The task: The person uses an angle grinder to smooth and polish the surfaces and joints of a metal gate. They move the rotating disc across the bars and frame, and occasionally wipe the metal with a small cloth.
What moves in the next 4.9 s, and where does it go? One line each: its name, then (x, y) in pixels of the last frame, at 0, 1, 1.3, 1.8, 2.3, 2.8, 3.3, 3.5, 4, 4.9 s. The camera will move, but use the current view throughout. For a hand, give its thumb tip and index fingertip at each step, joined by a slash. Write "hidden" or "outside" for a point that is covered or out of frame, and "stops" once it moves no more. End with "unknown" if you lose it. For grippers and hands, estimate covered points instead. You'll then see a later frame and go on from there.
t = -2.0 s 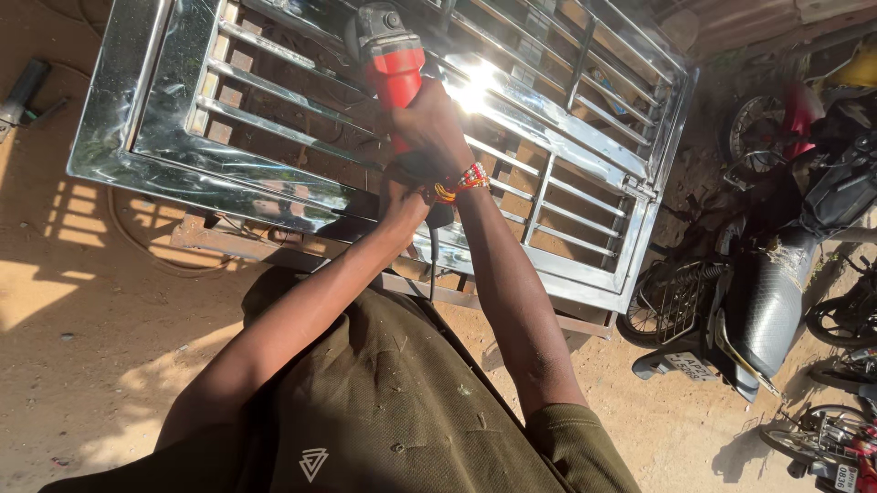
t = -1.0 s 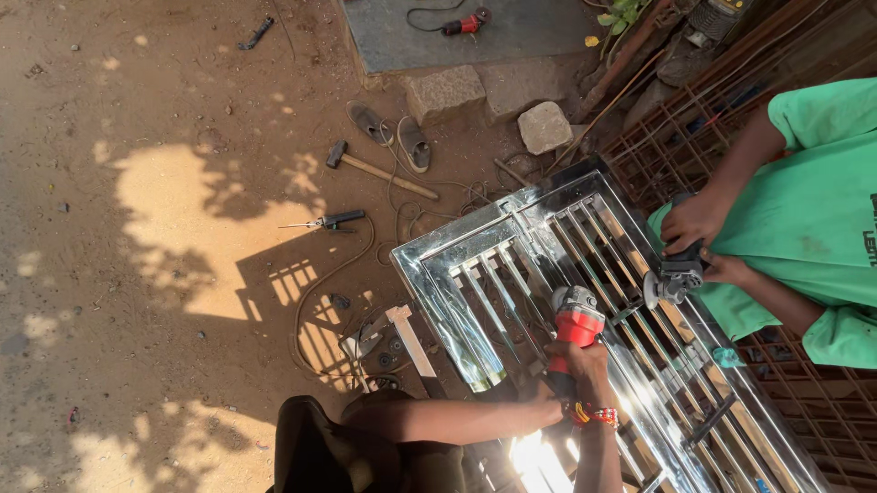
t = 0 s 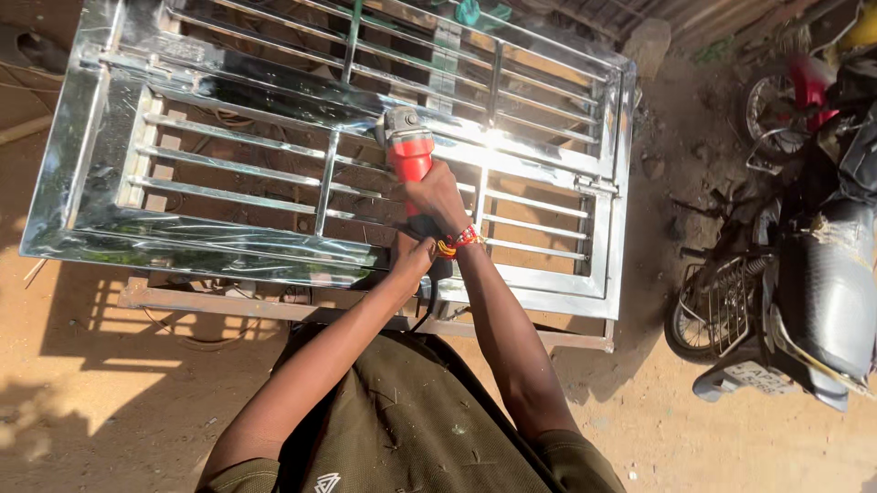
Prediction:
red angle grinder: (412, 167) (396, 150) (378, 146) (430, 158) (443, 168) (386, 163) (381, 170) (392, 169) (437, 179) (413, 177)
left hand: (435, 238)/(437, 226) (416, 218)/(419, 210) (409, 211)/(411, 206) (445, 225)/(451, 218) (448, 245)/(450, 245) (411, 232)/(412, 241) (410, 242)/(406, 249) (417, 244)/(413, 252) (442, 252)/(434, 255) (425, 255)/(402, 229)
right hand: (402, 177)/(414, 175) (389, 163)/(410, 151) (371, 157)/(393, 142) (422, 166)/(436, 165) (430, 175)/(440, 181) (367, 178)/(372, 172) (364, 189)/(370, 182) (374, 189)/(379, 185) (417, 188)/(422, 187) (397, 190)/(401, 186)

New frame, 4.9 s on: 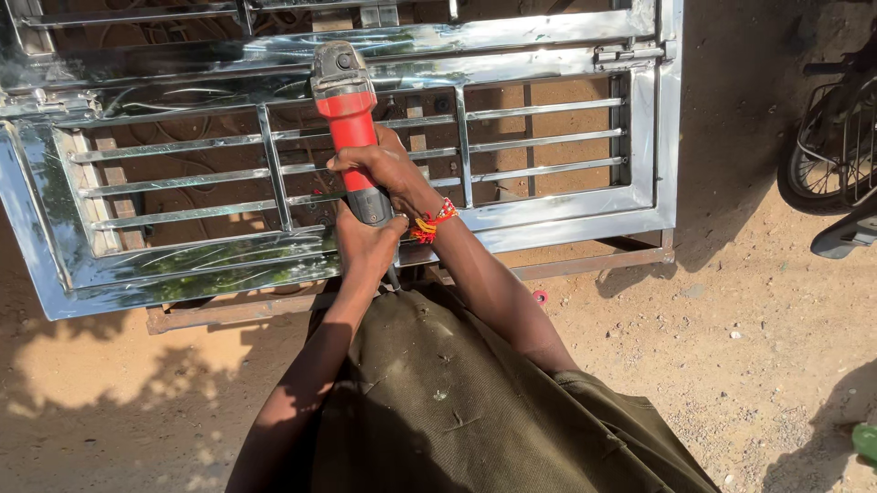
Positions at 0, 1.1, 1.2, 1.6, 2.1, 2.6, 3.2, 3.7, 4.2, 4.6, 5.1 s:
red angle grinder: (352, 134) (355, 137) (384, 131) (420, 122) (280, 139) (383, 123) (498, 120) (374, 129) (448, 128) (490, 130) (367, 152)
left hand: (401, 218)/(370, 195) (395, 227)/(360, 204) (415, 225)/(378, 199) (435, 218)/(401, 192) (338, 229)/(315, 212) (411, 222)/(385, 197) (492, 215)/(464, 186) (407, 223)/(377, 200) (460, 223)/(432, 198) (492, 221)/(460, 194) (408, 237)/(378, 213)
right hand: (338, 160)/(345, 150) (339, 164)/(339, 156) (367, 153)/(364, 148) (396, 141)/(398, 140) (254, 161)/(260, 158) (355, 138)/(363, 137) (473, 122)/(472, 122) (347, 143)/(354, 142) (424, 143)/(428, 143) (469, 135)/(466, 139) (346, 173)/(352, 170)

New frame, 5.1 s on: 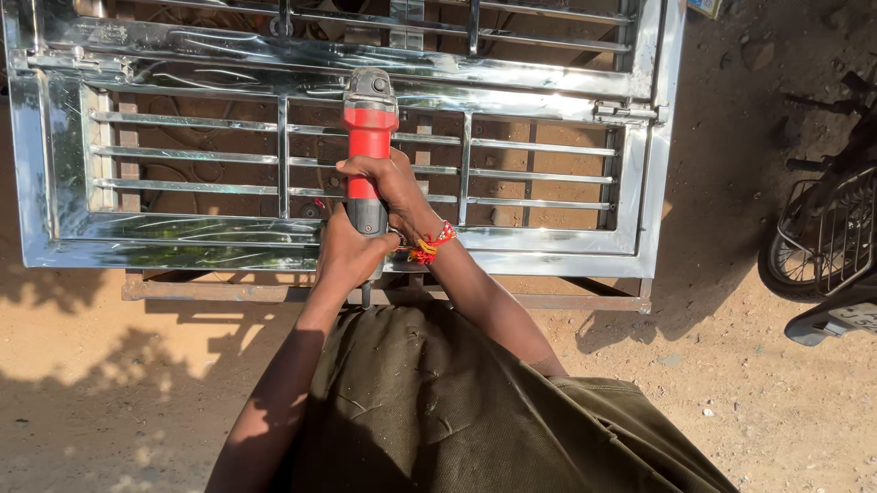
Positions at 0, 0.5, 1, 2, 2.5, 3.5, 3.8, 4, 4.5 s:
red angle grinder: (367, 149) (344, 181) (354, 194) (347, 218) (344, 222) stops
left hand: (393, 237)/(367, 211) (394, 256)/(366, 240) (402, 269)/(379, 254) (410, 284)/(384, 274) (407, 286)/(380, 278) (412, 282)/(385, 276) (412, 281)/(388, 276) (404, 282)/(379, 278) (406, 281)/(381, 273)
right hand: (343, 164)/(349, 164) (330, 208)/(334, 200) (343, 224)/(343, 206) (343, 251)/(342, 238) (342, 254)/(342, 242) stops

